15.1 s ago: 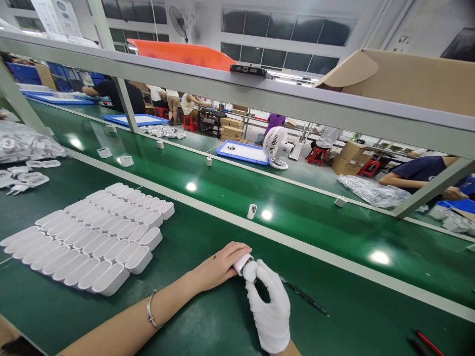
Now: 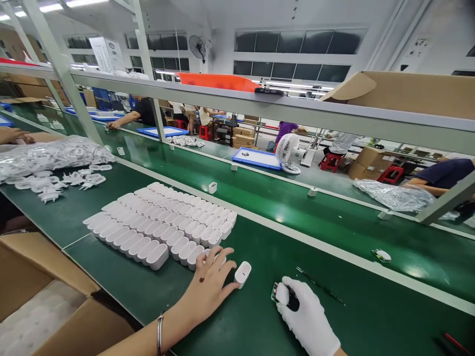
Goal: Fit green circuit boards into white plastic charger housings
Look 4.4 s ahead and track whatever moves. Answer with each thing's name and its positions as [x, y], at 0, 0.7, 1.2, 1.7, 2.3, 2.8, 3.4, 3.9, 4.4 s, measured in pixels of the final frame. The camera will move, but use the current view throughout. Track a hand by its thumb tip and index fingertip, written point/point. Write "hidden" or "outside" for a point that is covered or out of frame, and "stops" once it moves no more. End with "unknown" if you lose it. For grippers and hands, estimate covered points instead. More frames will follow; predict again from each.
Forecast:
white charger housing: [243, 273] [271, 294] [269, 301] [268, 299] [269, 308] [271, 312] [273, 292] stops
green circuit board with white cap: [281, 294] [296, 285] [285, 310] [278, 302] [280, 311] [282, 316] [275, 293] stops
black tweezers: [321, 286] [321, 286] [321, 286] [321, 286] [321, 286] [321, 286] [321, 286] [291, 283] [289, 284]
left hand: [229, 279]/[235, 267] [269, 306]/[279, 282] [267, 307]/[265, 289] [274, 317]/[265, 289] [275, 317]/[269, 296] [278, 325]/[270, 297] [281, 315]/[277, 290] [282, 322]/[279, 289] [281, 320]/[280, 290]
right hand: [287, 303]/[282, 282] [298, 291]/[304, 280] [290, 322]/[295, 309] [283, 316]/[283, 296] [282, 322]/[288, 295] [278, 334]/[285, 285] [306, 281]/[305, 268] [312, 292]/[296, 283] [307, 295]/[293, 286]

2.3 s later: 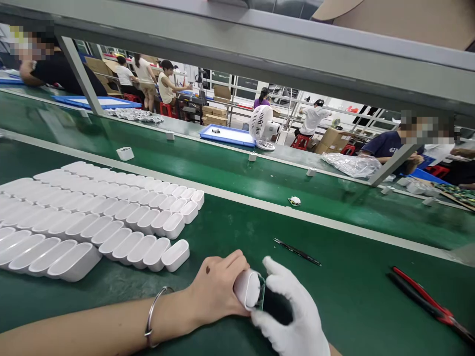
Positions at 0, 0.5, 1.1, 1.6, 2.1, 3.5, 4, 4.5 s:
white charger housing: [245, 289] [247, 293] [249, 271] [247, 269] [248, 271] [248, 272] stops
green circuit board with white cap: [256, 291] [258, 296] [251, 272] [249, 270] [250, 272] [250, 270] [250, 270] [247, 266]
green circuit board with white cap: [295, 201] [295, 201] [295, 201] [295, 201] [295, 201] [295, 201] [274, 220] [254, 239]
black tweezers: [298, 252] [298, 252] [298, 252] [266, 260] [265, 260] hidden hidden [288, 237]
left hand: [250, 299]/[244, 278] [254, 307]/[244, 279] [258, 295]/[252, 269] stops
right hand: [258, 305]/[264, 273] [253, 322]/[261, 263] [284, 252]/[282, 238] [290, 263]/[273, 257] [285, 267]/[270, 260] [229, 190]/[230, 179] [233, 198]/[224, 203] [248, 265]/[236, 253]

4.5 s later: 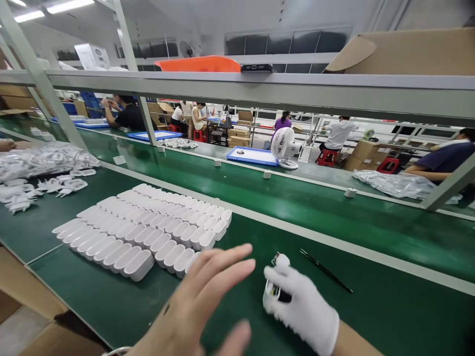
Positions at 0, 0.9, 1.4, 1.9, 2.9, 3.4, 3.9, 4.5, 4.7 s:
white charger housing: [271, 296] [306, 214] [315, 215] [310, 211] [279, 212] stops
white charger housing: [193, 262] [263, 258] [264, 256] [265, 256] [263, 267] [263, 276] [266, 279] [279, 283] [279, 280]
green circuit board with white cap: [281, 262] [282, 262] [282, 262] [282, 262] [282, 262] [277, 282] [277, 286] [280, 291] [280, 290]
left hand: [229, 309]/[236, 268] [253, 264]/[257, 254] [255, 264]/[254, 265] [257, 264]/[261, 251] [270, 289]/[266, 264] [264, 288]/[269, 268] [262, 282]/[272, 268] [281, 306]/[284, 262] [281, 301]/[281, 276]
right hand: [275, 289]/[263, 274] [305, 217]/[313, 204] [323, 205]/[308, 206] [320, 201]/[312, 201] [284, 269]/[280, 256] [280, 294]/[277, 277] [278, 293]/[271, 277] [277, 286]/[279, 274] [280, 286]/[280, 278]

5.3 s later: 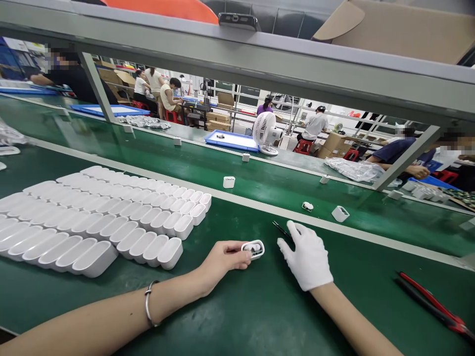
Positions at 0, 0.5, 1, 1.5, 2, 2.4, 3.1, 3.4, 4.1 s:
white charger housing: [253, 250] [251, 254] [251, 257] [252, 258] [252, 258] [252, 259] [266, 287] [268, 301] [289, 200]
black tweezers: [284, 233] [272, 245] [271, 248] [271, 249] [271, 249] [273, 248] [282, 247] stops
white charger housing: [198, 214] [198, 214] [198, 214] [198, 214] [198, 214] [198, 214] [198, 214] [198, 214] [187, 211]
left hand: [253, 255]/[256, 246] [253, 265]/[253, 242] [250, 263]/[259, 254] [250, 264]/[260, 257] [250, 264]/[260, 257] [251, 265]/[261, 257] [255, 294]/[258, 257] [250, 296]/[263, 286] [192, 227]/[204, 215]
right hand: [283, 240]/[284, 230] [291, 245]/[275, 244] [288, 245]/[275, 247] [288, 244]/[277, 250] [287, 244]/[275, 250] [284, 243]/[276, 248] [263, 295]/[268, 265] [272, 299]/[272, 276] [287, 201]/[290, 203]

